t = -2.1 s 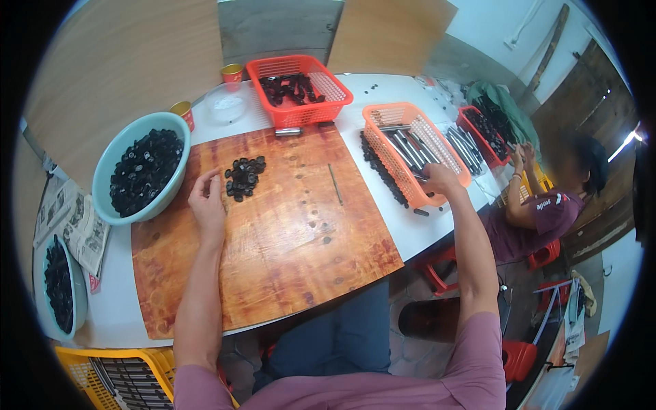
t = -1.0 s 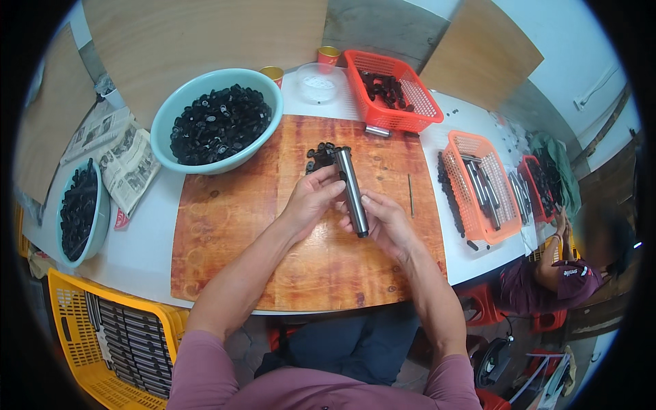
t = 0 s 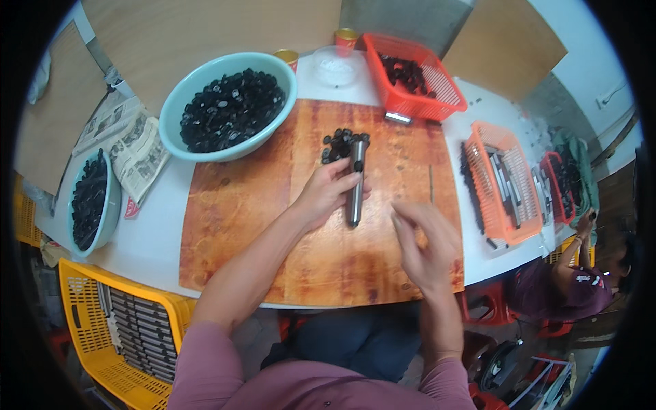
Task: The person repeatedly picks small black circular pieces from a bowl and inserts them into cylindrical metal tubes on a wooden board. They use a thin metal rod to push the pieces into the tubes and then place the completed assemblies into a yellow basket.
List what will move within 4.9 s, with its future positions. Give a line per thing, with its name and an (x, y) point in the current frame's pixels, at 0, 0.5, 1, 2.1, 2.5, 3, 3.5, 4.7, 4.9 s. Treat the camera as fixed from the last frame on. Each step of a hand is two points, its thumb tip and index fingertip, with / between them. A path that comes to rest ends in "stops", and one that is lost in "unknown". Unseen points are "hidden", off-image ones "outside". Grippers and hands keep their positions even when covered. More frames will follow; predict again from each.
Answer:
steel tube with side hole: (357, 183) (353, 178) (355, 175) (356, 179) (355, 181) (351, 179) (350, 178) (320, 156) (320, 157)
thin metal rod: (430, 184) (430, 184) (430, 184) (401, 164) (394, 174) (391, 174) (395, 168) (421, 187) (421, 187)
left hand: (360, 174)/(365, 166) (360, 168)/(366, 160) (357, 166)/(362, 154) (358, 172)/(364, 156) (359, 172)/(366, 159) (354, 164)/(364, 159) (353, 162)/(362, 156) (318, 138)/(327, 138) (318, 138)/(326, 138)
right hand: (398, 222)/(399, 212) outside (431, 199)/(431, 196) (401, 162)/(401, 155) (386, 175)/(387, 168) (385, 173)/(385, 169) (398, 163)/(396, 161) (363, 158)/(362, 150) (371, 162)/(372, 155)

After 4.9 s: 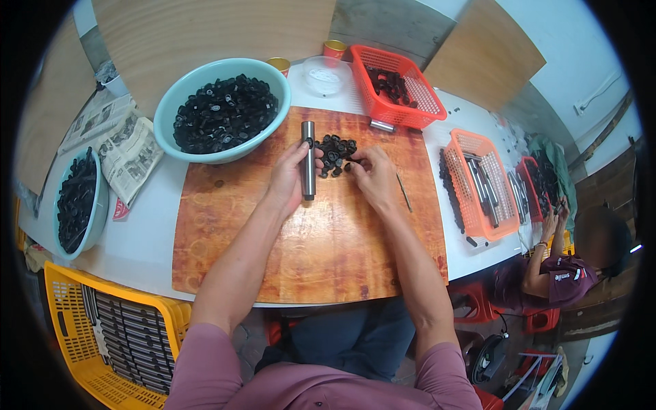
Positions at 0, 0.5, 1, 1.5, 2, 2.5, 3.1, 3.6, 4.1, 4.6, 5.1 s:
steel tube with side hole: (309, 161) (331, 179) (336, 182) (343, 190) (348, 193) (345, 200) (345, 213) (358, 199) (353, 215) (340, 223) (343, 227)
small black oval piece: (348, 167) (359, 190) (357, 189) (361, 177) (356, 178) hidden hidden hidden hidden hidden hidden
left hand: (307, 143)/(314, 143) (332, 161)/(343, 159) (331, 168)/(344, 166) (341, 175)/(353, 168) (347, 178)/(355, 169) (349, 178)/(363, 181) (358, 189)/(365, 202) (365, 196)/(367, 199) (351, 223)/(354, 206) (338, 234)/(342, 216) (339, 238)/(344, 223)
right hand: (356, 166)/(356, 160) (365, 184)/(361, 179) (358, 195)/(360, 184) (362, 186)/(366, 172) (358, 186)/(362, 172) (366, 181)/(369, 164) (365, 180)/(363, 169) (384, 177)/(377, 165) (375, 211)/(370, 206) (358, 224)/(357, 213) (350, 198)/(354, 196)

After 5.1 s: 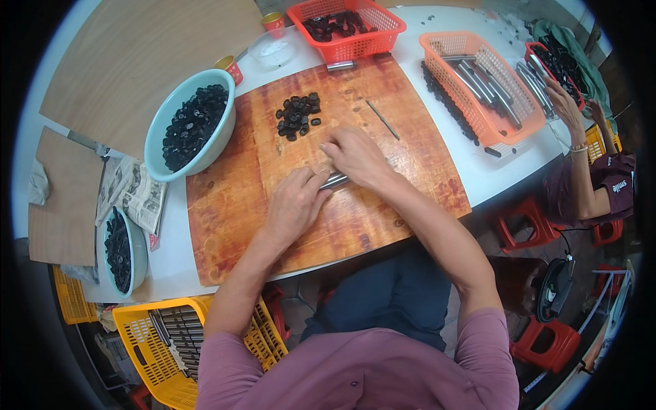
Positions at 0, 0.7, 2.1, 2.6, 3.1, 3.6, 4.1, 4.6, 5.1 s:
steel tube with side hole: (330, 181) (326, 193) (304, 199) (226, 225) (168, 345) (169, 334) (171, 325) stops
left hand: (328, 193)/(326, 177) (327, 198)/(321, 184) (291, 181)/(309, 178) (214, 235)/(230, 237) (163, 343)/(162, 340) (172, 338)/(164, 335) (172, 331)/(166, 325) (166, 309)/(163, 312) (168, 331)/(165, 334)
right hand: (326, 150)/(333, 146) (323, 149)/(330, 143) (343, 128)/(342, 142) (347, 123)/(353, 140) (350, 128)/(360, 142) (309, 211)/(319, 214) (308, 212)/(319, 213) stops

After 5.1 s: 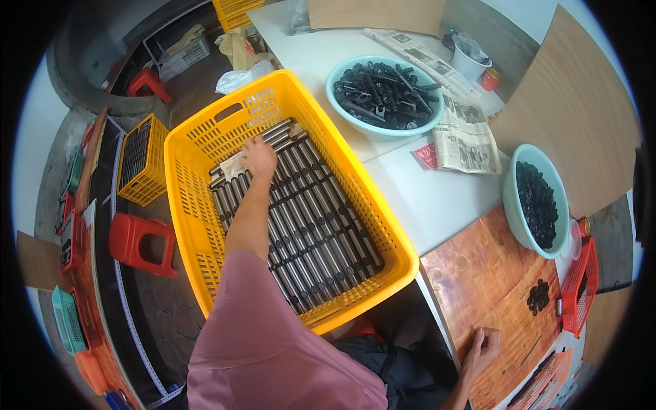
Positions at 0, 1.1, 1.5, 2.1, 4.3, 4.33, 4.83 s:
left hand: (269, 145)/(260, 140) (257, 151)/(254, 141) (252, 153)/(250, 143) (267, 151)/(263, 152) (300, 149)/(287, 135) (301, 150)/(288, 136) (300, 149)/(284, 131)

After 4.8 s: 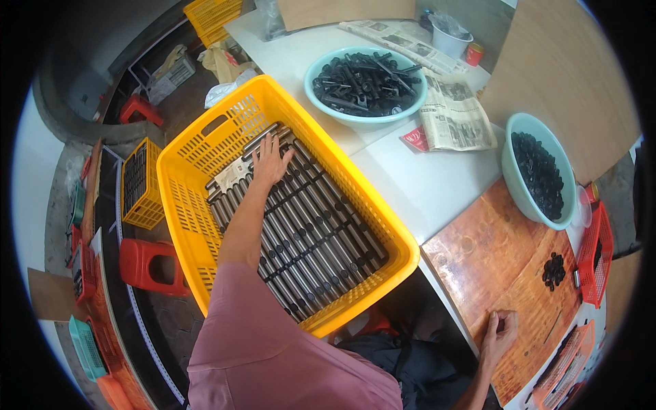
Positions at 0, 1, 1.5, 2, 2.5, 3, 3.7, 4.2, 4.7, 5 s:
steel tube with side hole: hidden hidden hidden hidden hidden hidden hidden hidden (565, 380) (560, 342)
left hand: (292, 150)/(274, 135) (268, 154)/(252, 145) (294, 150)/(277, 135) (240, 147)/(229, 140) (193, 132)/(187, 126) (531, 207)/(554, 208) (538, 287)/(554, 266) (547, 267)/(555, 253) (551, 280)/(560, 273) (558, 294)/(553, 308)
right hand: (496, 313)/(497, 321) (497, 313)/(497, 321) (496, 313)/(497, 320) (495, 311)/(496, 319) (488, 317)/(487, 320) (496, 344)/(499, 341) (548, 373)/(545, 375) (547, 373)/(542, 378) (570, 382)/(570, 380) (563, 349)/(569, 341)

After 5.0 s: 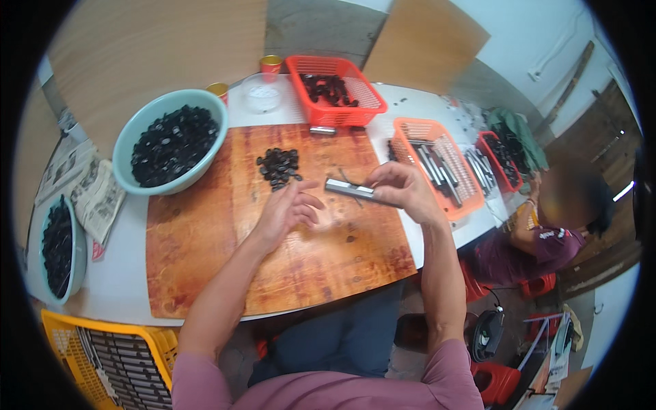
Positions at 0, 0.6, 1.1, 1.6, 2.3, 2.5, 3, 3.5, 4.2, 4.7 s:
steel tube with side hole: (363, 193) (316, 184) (290, 202) (280, 198) (287, 198) (286, 198) (286, 198) (286, 198) (262, 184) (267, 184)
left hand: (294, 180)/(316, 186) (276, 172)/(294, 181) (278, 175)/(293, 175) (271, 178)/(283, 177) (279, 181)/(291, 173) (277, 181)/(288, 172) (276, 180)/(286, 172) (276, 180)/(286, 171) (248, 168)/(258, 161) (252, 168)/(263, 160)
right hand: (376, 191)/(372, 178) (335, 175)/(333, 170) (299, 215)/(304, 206) (303, 204)/(308, 208) (304, 203)/(306, 206) (305, 204)/(307, 206) (305, 204)/(308, 207) (305, 205)/(307, 207) (297, 192)/(296, 183) (296, 198)/(297, 190)

